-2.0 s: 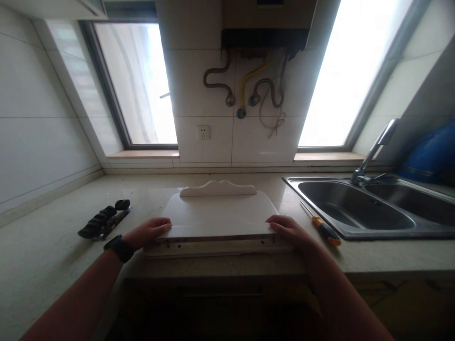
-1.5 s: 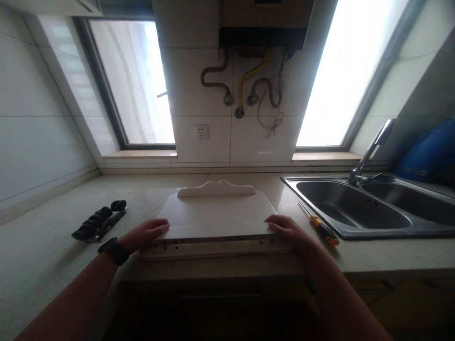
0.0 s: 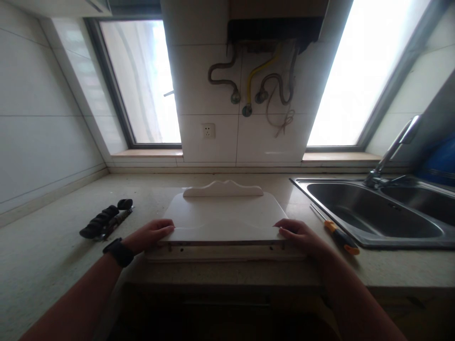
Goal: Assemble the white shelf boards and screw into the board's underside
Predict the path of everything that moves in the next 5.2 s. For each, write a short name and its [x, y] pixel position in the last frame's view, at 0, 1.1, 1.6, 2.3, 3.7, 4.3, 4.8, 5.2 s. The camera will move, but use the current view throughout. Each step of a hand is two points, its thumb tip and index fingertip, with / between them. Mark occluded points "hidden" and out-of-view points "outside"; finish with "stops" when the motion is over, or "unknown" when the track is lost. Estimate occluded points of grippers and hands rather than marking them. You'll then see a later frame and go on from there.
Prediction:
white scalloped rail: [225, 232] [223, 231] [225, 231] [224, 233] [225, 236] [228, 242] stops
left hand: [176, 228]/[172, 236] [175, 228]/[171, 235] [175, 227]/[171, 235] [173, 229]/[170, 235] [172, 231]/[169, 236] [164, 245]/[162, 243] stops
right hand: [279, 230]/[274, 231] [278, 230]/[274, 230] [278, 229]/[274, 230] [279, 233]/[275, 228] [282, 243]/[280, 234] [286, 245]/[285, 242] [284, 245]/[284, 242] [284, 244]/[281, 242]

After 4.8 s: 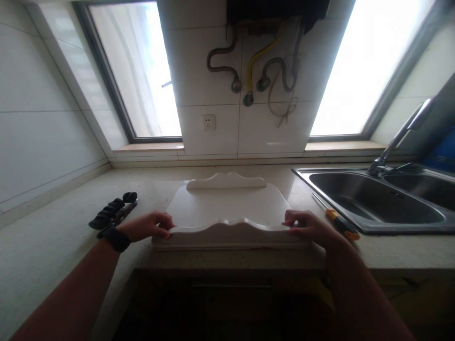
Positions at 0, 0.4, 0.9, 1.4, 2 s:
white scalloped rail: [230, 232] [230, 233] [234, 233] [240, 249] [228, 292]
large white shelf board: [228, 206] [228, 206] [228, 206] [237, 217] [248, 248]
left hand: [171, 238]/[169, 233] [171, 236]/[169, 233] [174, 238]/[180, 229] [205, 273]/[214, 224] [202, 274]/[206, 251]
right hand: [286, 233]/[286, 230] [286, 231]/[284, 230] [288, 229]/[283, 229] [303, 256]/[294, 251] [341, 271]/[327, 248]

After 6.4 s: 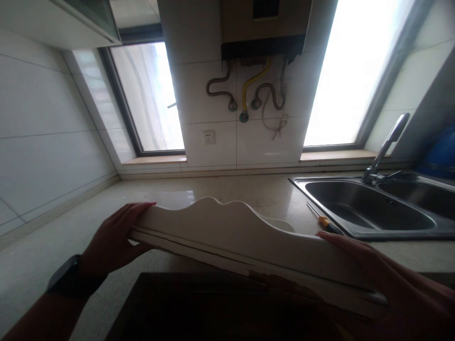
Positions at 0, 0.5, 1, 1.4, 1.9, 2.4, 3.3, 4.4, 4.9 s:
white scalloped rail: [222, 232] [223, 229] [219, 228] [220, 229] [221, 228] [219, 230] [220, 227] [235, 235] [237, 250]
large white shelf board: [224, 262] [226, 260] [223, 260] [221, 260] [223, 260] [222, 262] [223, 258] [234, 216] [236, 222]
left hand: [155, 237]/[154, 205] [154, 236]/[153, 206] [154, 235]/[153, 204] [155, 237]/[153, 201] [154, 238]/[152, 204] [153, 239]/[150, 209] [152, 239]/[149, 208] [182, 251]/[175, 226] [188, 263]/[188, 239]
right hand: [322, 288]/[326, 240] [327, 283]/[326, 239] [330, 283]/[330, 240] [330, 288]/[329, 242] [327, 282]/[326, 240] [323, 282]/[324, 233] [325, 274]/[323, 239] [300, 253]/[293, 228] [296, 265]/[285, 240]

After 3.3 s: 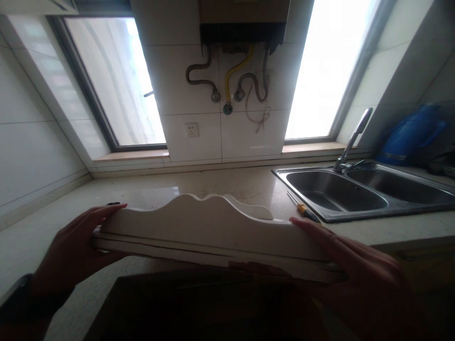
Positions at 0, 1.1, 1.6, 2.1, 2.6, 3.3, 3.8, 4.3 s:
white scalloped rail: [200, 222] [218, 228] [221, 242] [221, 244] [219, 239] [218, 227] [221, 232] [216, 235]
large white shelf board: [203, 253] [217, 209] [219, 215] stops
left hand: [126, 240]/[121, 207] [164, 249]/[154, 224] [171, 261]/[170, 236] [171, 259]/[173, 241] [167, 252]/[169, 247] [159, 226]/[168, 221] [153, 223]/[160, 223] [146, 219]/[159, 219]
right hand: [299, 257]/[298, 224] [280, 239]/[274, 217] [277, 250]/[267, 228] [279, 244]/[269, 230] [274, 236]/[272, 233] [279, 209]/[274, 214] [295, 227]/[283, 230] [288, 233]/[277, 244]

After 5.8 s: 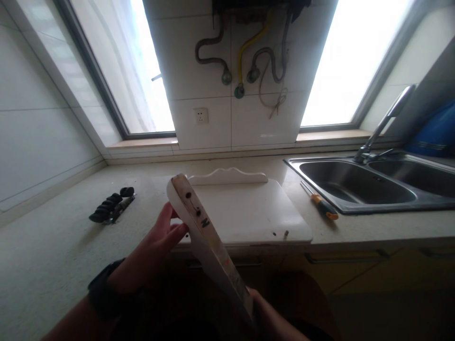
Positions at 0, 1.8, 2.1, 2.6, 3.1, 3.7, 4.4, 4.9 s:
white scalloped rail: [210, 251] [229, 229] [228, 215] [231, 217] [231, 219] [227, 220] [231, 229] [232, 231]
right hand: [244, 286]/[233, 306] [294, 205]/[294, 203] [286, 212]/[287, 211] [286, 216]/[285, 214] [286, 221]/[285, 219] [286, 224]/[285, 219] [290, 233]/[287, 223] [290, 244]/[287, 223]

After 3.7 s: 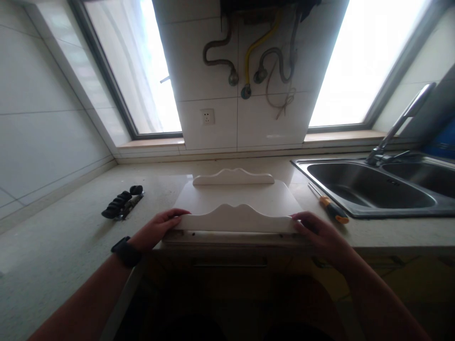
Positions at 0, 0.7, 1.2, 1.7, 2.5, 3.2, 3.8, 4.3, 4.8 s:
white scalloped rail: [233, 220] [237, 229] [238, 231] [238, 241] [244, 210] [238, 203] [239, 197] stops
large white shelf board: [234, 199] [234, 199] [235, 203] [237, 208] [247, 231] [241, 226] [242, 220] stops
left hand: [184, 218]/[189, 214] [180, 231]/[185, 225] [179, 246]/[184, 225] [173, 250]/[184, 234] [163, 237]/[166, 202] [159, 232]/[159, 197] [168, 221]/[167, 189] stops
right hand: [294, 225]/[292, 221] [298, 235]/[294, 225] [297, 246]/[294, 225] [307, 258]/[305, 236] [329, 235]/[344, 207] [315, 229]/[328, 197] [310, 223]/[321, 191] stops

